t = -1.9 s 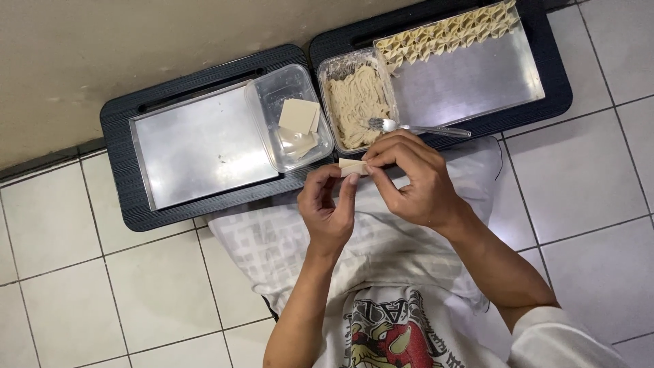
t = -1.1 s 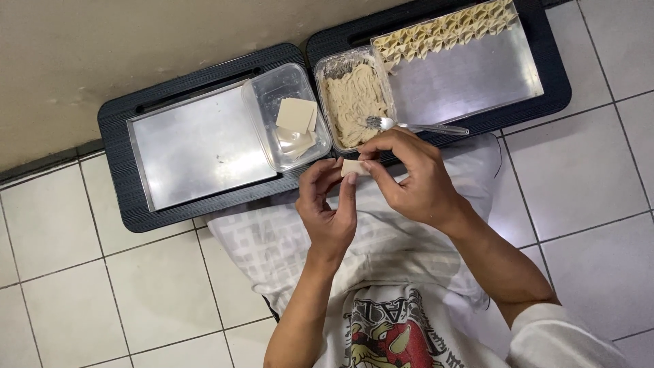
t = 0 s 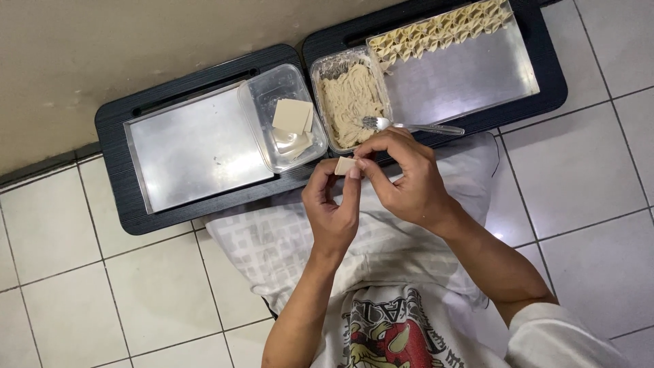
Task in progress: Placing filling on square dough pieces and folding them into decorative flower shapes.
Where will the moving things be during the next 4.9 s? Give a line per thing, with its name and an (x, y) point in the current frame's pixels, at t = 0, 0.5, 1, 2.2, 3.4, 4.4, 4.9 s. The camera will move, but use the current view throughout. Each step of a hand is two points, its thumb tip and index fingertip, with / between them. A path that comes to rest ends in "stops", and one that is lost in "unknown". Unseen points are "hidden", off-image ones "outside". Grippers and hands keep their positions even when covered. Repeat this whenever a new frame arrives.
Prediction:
filled dough wrapper: (347, 167) (351, 164) (358, 155) (350, 145) (356, 143) (367, 142) (372, 146)
left hand: (357, 166)/(361, 172) (358, 163)/(365, 171) (373, 157)/(377, 164) (354, 149)/(361, 155) (369, 145)/(371, 150) (357, 152)/(352, 153) (357, 160)/(355, 163)
right hand: (360, 156)/(356, 153) (364, 154)/(361, 151) (372, 145)/(369, 138) (362, 134)/(356, 127) (370, 130)/(367, 120) (383, 129)/(375, 116) (381, 138)/(374, 120)

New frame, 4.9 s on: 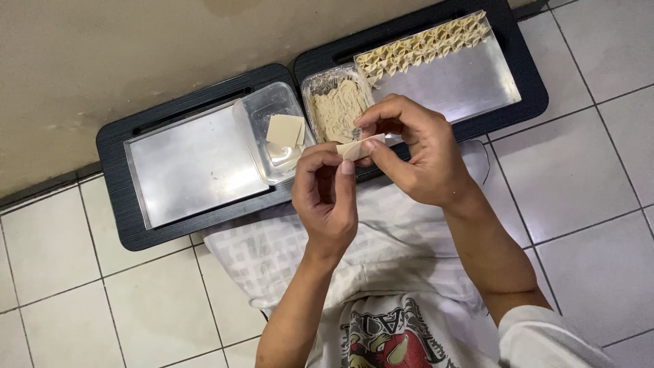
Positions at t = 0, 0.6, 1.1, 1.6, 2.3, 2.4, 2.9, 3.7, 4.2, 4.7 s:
filled dough wrapper: (358, 149) (367, 152) (370, 156) (376, 160) (374, 173) (374, 173) (372, 176) (361, 152) (343, 150) (341, 149)
left hand: (344, 162)/(342, 166) (365, 169)/(367, 161) (363, 171)/(372, 167) (368, 169)/(378, 166) (364, 171)/(368, 175) (364, 172)/(368, 176) (362, 169)/(361, 175) (366, 163)/(355, 161) (337, 162)/(332, 166) (344, 160)/(334, 164)
right hand: (366, 141)/(359, 125) (372, 138)/(370, 124) (374, 143)/(373, 127) (378, 147)/(377, 132) (373, 168)/(369, 153) (374, 168)/(371, 153) (372, 171)/(366, 157) (364, 152)/(366, 136) (361, 153)/(372, 145) (355, 157)/(364, 148)

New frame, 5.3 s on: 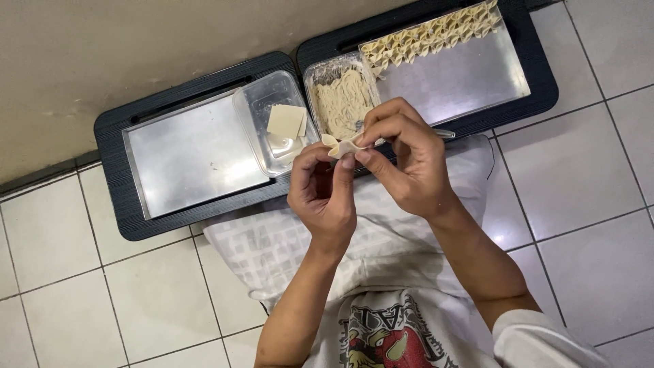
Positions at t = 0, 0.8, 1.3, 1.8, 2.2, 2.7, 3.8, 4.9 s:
filled dough wrapper: (343, 146) (341, 154) (344, 157) (344, 174) (339, 171) (346, 171) (347, 177) (353, 180)
left hand: (350, 157)/(339, 161) (348, 161)/(336, 164) (351, 160)/(341, 163) (348, 180)/(337, 180) (341, 177)/(332, 177) (350, 172)/(340, 176) (348, 180)/(340, 179) (349, 182)/(347, 179)
right hand: (358, 150)/(359, 144) (373, 154)/(356, 155) (356, 174)/(357, 168) (367, 177)/(361, 169) (358, 189)/(355, 166) (353, 175)/(359, 170) (367, 164)/(361, 188) (360, 174)/(366, 166)

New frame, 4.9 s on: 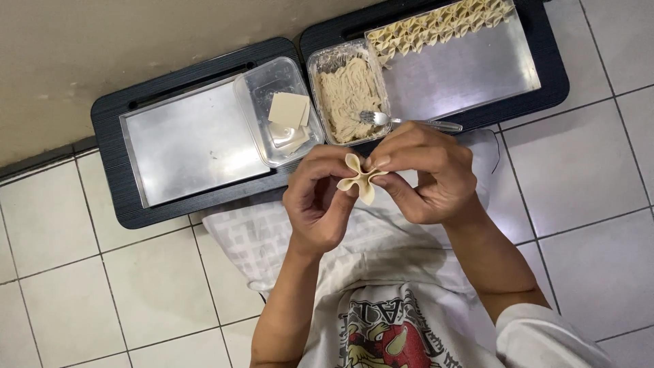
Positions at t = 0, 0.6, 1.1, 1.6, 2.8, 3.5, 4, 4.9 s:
filled dough wrapper: (363, 178) (360, 183) (360, 183) (357, 180) (356, 179) (358, 181) (367, 179) (413, 181)
left hand: (358, 180)/(355, 176) (354, 184)/(353, 178) (356, 180)/(351, 178) (353, 179)/(349, 177) (350, 178)/(350, 176) (356, 180)/(351, 178) (358, 176)/(362, 172) (402, 178)/(411, 175)
right hand: (370, 172)/(377, 164) (364, 179)/(376, 163) (366, 177)/(377, 157) (367, 172)/(378, 147) (361, 175)/(378, 148) (365, 174)/(377, 151) (386, 186)/(384, 142) (416, 173)/(411, 170)

